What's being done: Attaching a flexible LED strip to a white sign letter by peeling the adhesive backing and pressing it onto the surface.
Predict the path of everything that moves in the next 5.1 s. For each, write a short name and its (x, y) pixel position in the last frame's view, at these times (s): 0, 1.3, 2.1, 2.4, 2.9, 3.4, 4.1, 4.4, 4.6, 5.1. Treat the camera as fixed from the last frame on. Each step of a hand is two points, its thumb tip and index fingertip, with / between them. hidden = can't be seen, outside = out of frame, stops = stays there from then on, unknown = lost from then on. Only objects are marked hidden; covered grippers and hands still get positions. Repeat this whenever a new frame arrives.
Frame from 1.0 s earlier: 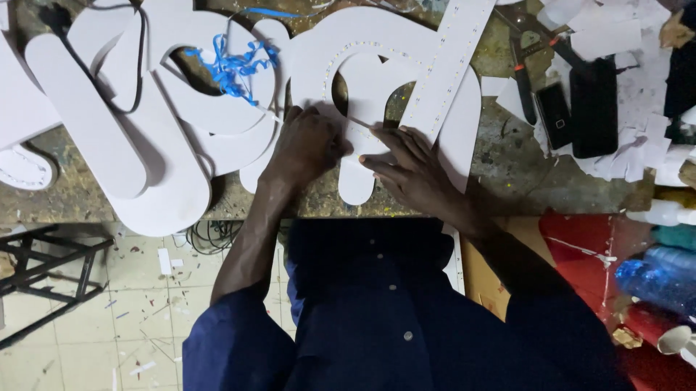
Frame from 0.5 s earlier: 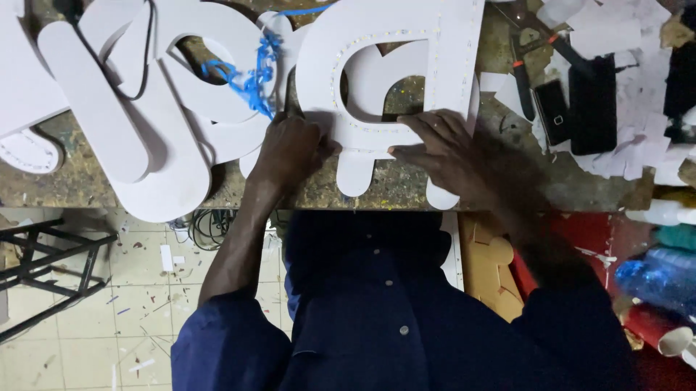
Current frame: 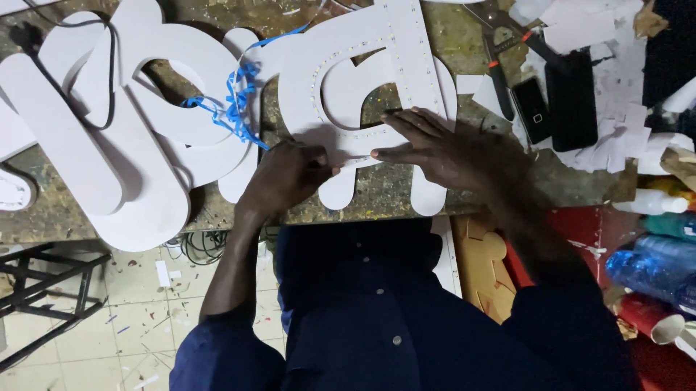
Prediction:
white sign letter with LEDs: (375, 41) (374, 34) (372, 32) (367, 34) (366, 33) (367, 33) (362, 34) (325, 30) (321, 40) (321, 39)
flexible white LED strip: (357, 160) (367, 158) (352, 157) (349, 157) (336, 155) (333, 154) (323, 154) (334, 171) stops
tangled blue adhesive backing: (235, 103) (255, 105) (251, 105) (246, 112) (246, 108) (245, 101) (237, 104) (240, 111) (248, 114) (246, 113)
left hand: (335, 173)/(324, 174) (330, 173)/(322, 178) (328, 162)/(315, 172) (328, 165)/(317, 167) (327, 161)/(317, 168) (317, 156)/(311, 157) (317, 153)/(306, 151) (315, 162)/(307, 165) (331, 161)/(315, 171) (317, 174)/(318, 176)
right hand: (421, 153)/(382, 156) (407, 153)/(399, 149) (407, 150)/(380, 156) (399, 152)/(374, 155) (372, 161)/(350, 162) (369, 164)/(344, 162) (342, 165)/(332, 158) (362, 169)/(348, 170) (371, 168)/(355, 169) (366, 164)/(346, 171)

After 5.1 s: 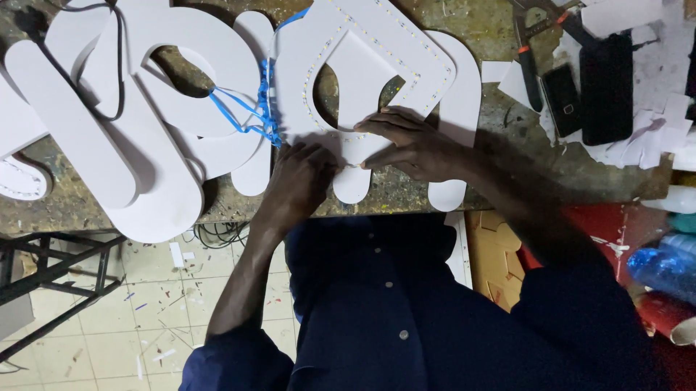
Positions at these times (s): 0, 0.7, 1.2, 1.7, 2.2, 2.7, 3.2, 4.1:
white sign letter with LEDs: (341, 26) (339, 25) (337, 27) outside outside outside (360, 9) (358, 5)
flexible white LED strip: (352, 165) (347, 167) (371, 162) (350, 141) (298, 64) (357, 133) (366, 150) (359, 143)
tangled blue adhesive backing: (264, 109) (259, 102) (279, 114) (263, 102) (99, 56) (107, 75) stops
left hand: (335, 169)/(335, 171) (340, 165)/(331, 167) (354, 164)/(341, 168) (287, 137)/(279, 147) (76, 87)/(32, 37) (344, 139)/(321, 125) (342, 159)/(339, 155) (346, 137)/(333, 137)
right hand: (385, 159)/(365, 167) (391, 164)/(353, 169) (415, 152)/(386, 155) (428, 146)/(412, 146) (462, 120)/(441, 112) (412, 134)/(389, 132) (409, 149)/(391, 144) (389, 162)/(377, 150)

